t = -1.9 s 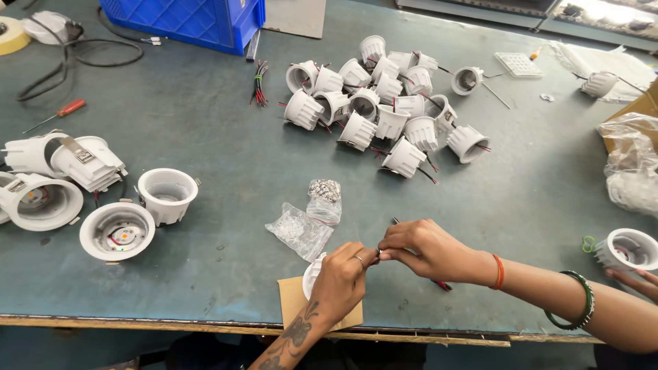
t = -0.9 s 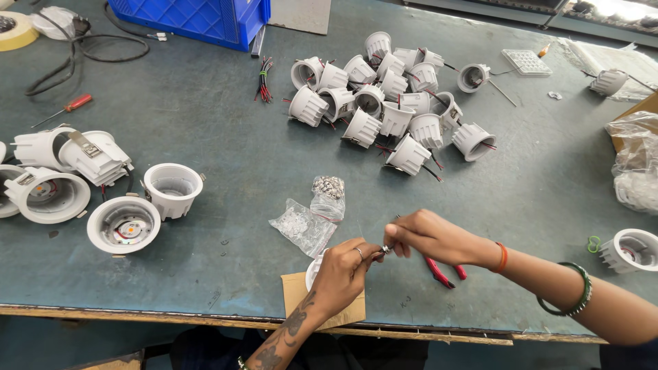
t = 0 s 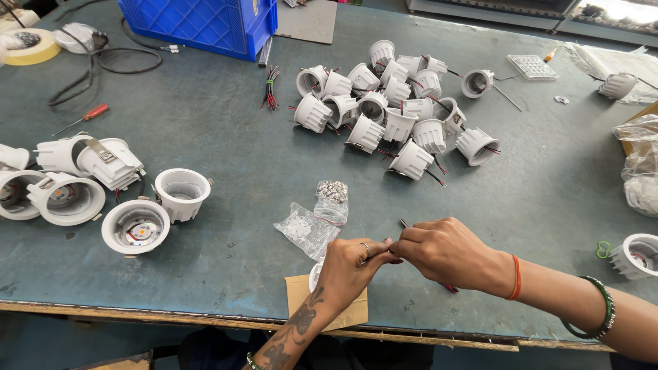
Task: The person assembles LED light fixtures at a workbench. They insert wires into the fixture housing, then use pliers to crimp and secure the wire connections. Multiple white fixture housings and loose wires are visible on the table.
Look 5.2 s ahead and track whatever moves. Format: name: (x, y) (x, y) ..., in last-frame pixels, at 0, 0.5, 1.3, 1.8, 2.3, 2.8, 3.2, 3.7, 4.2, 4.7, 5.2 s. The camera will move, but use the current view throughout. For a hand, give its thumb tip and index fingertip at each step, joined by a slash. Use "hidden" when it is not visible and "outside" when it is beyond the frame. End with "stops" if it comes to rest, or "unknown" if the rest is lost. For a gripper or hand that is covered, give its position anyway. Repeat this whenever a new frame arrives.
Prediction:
white light fixture housing with black cable: (323, 279) (312, 269) (323, 252) (324, 246) (329, 238) (339, 229) (346, 224) (360, 218) (371, 214) (382, 210) (393, 207)
left hand: (396, 252)/(397, 245) (380, 253)/(379, 245) (385, 242)/(382, 236) (390, 232)/(382, 220) (393, 225)/(379, 227) (394, 218)/(383, 220) (398, 210)/(390, 214) (406, 208)/(405, 202) (417, 199)/(415, 190) (424, 194)/(421, 191) (434, 193)/(432, 191)
right hand: (404, 255)/(402, 250) (398, 249)/(395, 247) (405, 235)/(395, 235) (400, 228)/(392, 219) (409, 224)/(393, 218) (415, 216)/(404, 215) (415, 209)/(403, 206) (421, 207)/(409, 203) (433, 196)/(423, 195) (441, 196)/(431, 195) (448, 194)/(437, 191)

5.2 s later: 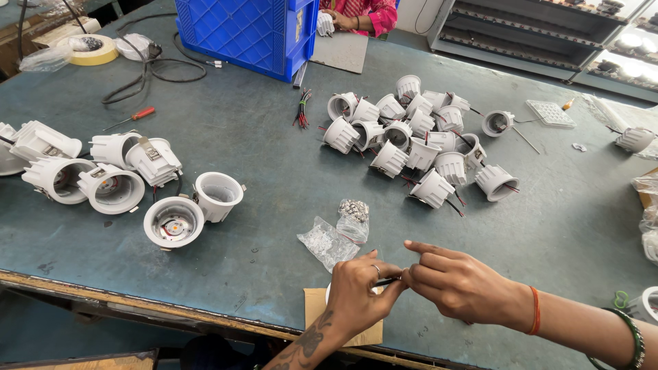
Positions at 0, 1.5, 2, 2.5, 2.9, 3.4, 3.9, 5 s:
white light fixture housing with black cable: (343, 294) (376, 294) (368, 305) (366, 308) (367, 304) (365, 299) (364, 305) (383, 328)
small metal cable grommet: hidden (404, 267) hidden hidden hidden (358, 281) (360, 291) (387, 324)
left hand: (405, 281)/(403, 276) (399, 274)/(398, 248) (378, 268)/(367, 277) (360, 279)/(354, 301) (353, 275)/(357, 296) (348, 272)/(352, 293) (345, 280)/(351, 298) (353, 307)/(354, 331)
right hand: (424, 287)/(409, 280) (408, 284)/(409, 259) (364, 287)/(367, 272) (356, 297)/(357, 283) (359, 291)/(356, 277) (358, 288)/(357, 275) (360, 298)/(358, 284) (385, 332)/(386, 317)

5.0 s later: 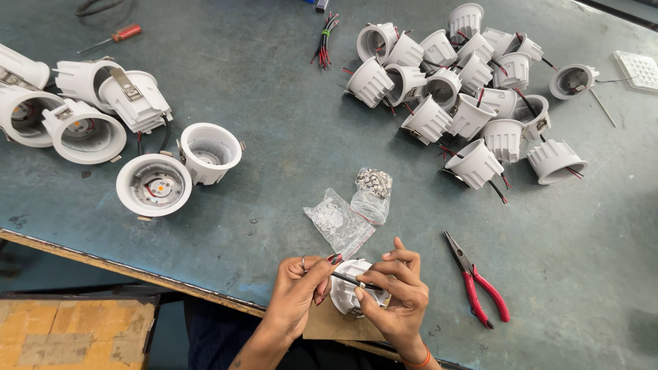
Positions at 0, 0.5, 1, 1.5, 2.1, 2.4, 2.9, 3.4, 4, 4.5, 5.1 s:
white light fixture housing with black cable: (357, 288) (357, 303) (342, 330) (349, 335) (296, 352) (304, 326) (313, 313) (318, 295) (328, 282) (332, 294) (329, 328)
small metal cable grommet: (362, 285) (367, 303) (357, 318) (365, 319) (307, 337) (314, 313) (323, 303) (330, 286) (338, 274) (346, 282) hidden
left hand: (328, 261)/(325, 287) (325, 277)/(329, 296) (299, 277)/(307, 312) (326, 307)/(324, 311) (271, 326)/(270, 330) (283, 295)/(282, 304) (294, 278)/(290, 288) (300, 265)/(297, 274) (311, 256)/(306, 260) (309, 267)/(309, 272) (333, 295)/(347, 282)
right hand: (358, 292)/(362, 278) (364, 313)/(368, 296) (349, 324)/(356, 305) (390, 323)/(381, 291) (418, 354)/(385, 318) (363, 318)/(344, 304) (346, 305)/(333, 298) (350, 285)/(338, 279) (356, 272)/(345, 264) (364, 279)/(354, 273) (336, 304)/(342, 292)

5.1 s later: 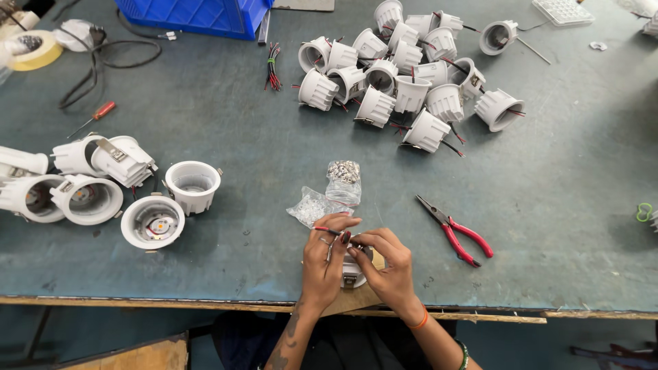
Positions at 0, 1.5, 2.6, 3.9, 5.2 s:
white light fixture housing with black cable: (352, 266) (352, 261) (367, 267) (391, 264) (397, 265)
small metal cable grommet: hidden (350, 252) (377, 263) (403, 263) hidden
left hand: (345, 233)/(355, 222) (321, 218)/(336, 228) (351, 221)/(366, 233) (410, 284)/(378, 237) (413, 284)/(382, 240)
right hand: (353, 250)/(355, 238) (341, 254)/(353, 251) (371, 265)/(380, 264) (430, 268)/(405, 258) (434, 264)/(425, 257)

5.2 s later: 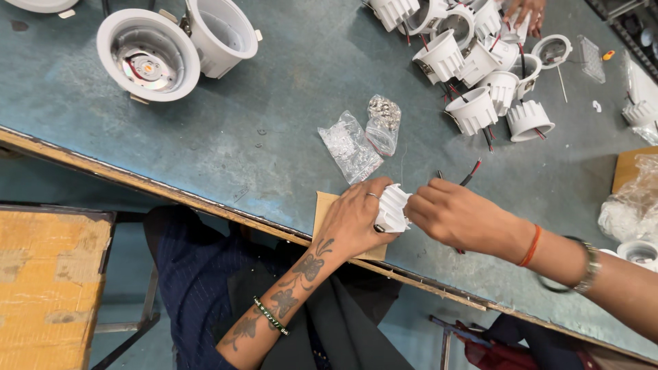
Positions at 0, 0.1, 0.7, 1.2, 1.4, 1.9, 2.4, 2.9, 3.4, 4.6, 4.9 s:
white light fixture housing with black cable: (391, 209) (391, 209) (388, 215) (370, 197) (367, 209) (362, 229) (354, 225) (353, 253) (352, 291) (359, 297) (352, 299)
small metal cable grommet: hidden hidden (404, 222) (375, 184) (378, 212) (376, 235) hidden hidden hidden hidden hidden
left hand: (398, 232)/(389, 179) (397, 233)/(390, 179) (396, 244)/(390, 186) (376, 213)/(366, 154) (370, 236)/(370, 174) (378, 259)/(356, 196) (348, 238)/(351, 192) (354, 226)/(361, 205) (349, 301)/(359, 287) (395, 323)/(413, 317) (390, 332)/(410, 323)
right hand: (429, 220)/(422, 211) (415, 220)/(422, 215) (441, 223)/(439, 215) (354, 281)/(352, 244) (360, 278)/(362, 244) (376, 266)/(381, 252) (368, 240)/(373, 226) (363, 258)/(355, 248) (360, 307)/(368, 296) (385, 321)/(391, 306) (384, 328)/(384, 311)

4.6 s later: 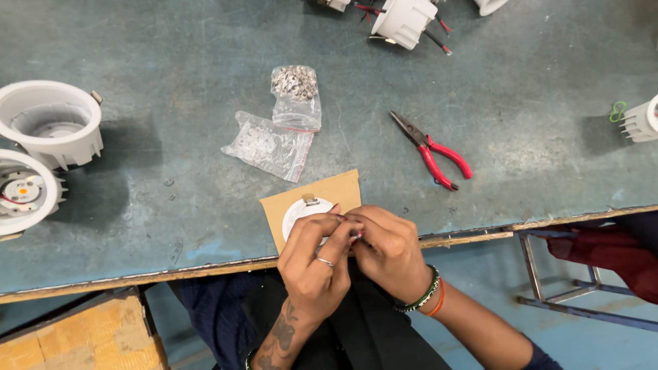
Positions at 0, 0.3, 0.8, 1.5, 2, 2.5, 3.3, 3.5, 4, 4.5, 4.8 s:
white light fixture housing with black cable: (309, 223) (309, 227) (318, 231) (330, 208) (335, 206) (336, 213) (324, 213) (327, 213) (310, 214) (288, 222) (317, 217)
small metal cable grommet: hidden hidden (338, 229) (348, 208) hidden hidden hidden hidden (332, 215) (277, 195) (337, 216)
left hand: (348, 232)/(352, 220) (349, 240)/(355, 226) (335, 248)/(309, 192) (347, 232)/(314, 176) (350, 232)/(332, 177) (350, 236)/(327, 184) (339, 240)/(319, 186) (344, 239)/(322, 188) (330, 240)/(301, 188) (267, 226)/(280, 181) (343, 245)/(311, 188)
right hand: (355, 233)/(350, 218) (363, 239)/(349, 225) (374, 213)/(372, 204) (370, 209)/(350, 206) (381, 214)/(358, 206) (367, 220)/(368, 216) (367, 221)/(358, 207) (366, 224)/(358, 215) (353, 230)/(338, 203) (427, 167)/(452, 147) (429, 172)/(437, 156)

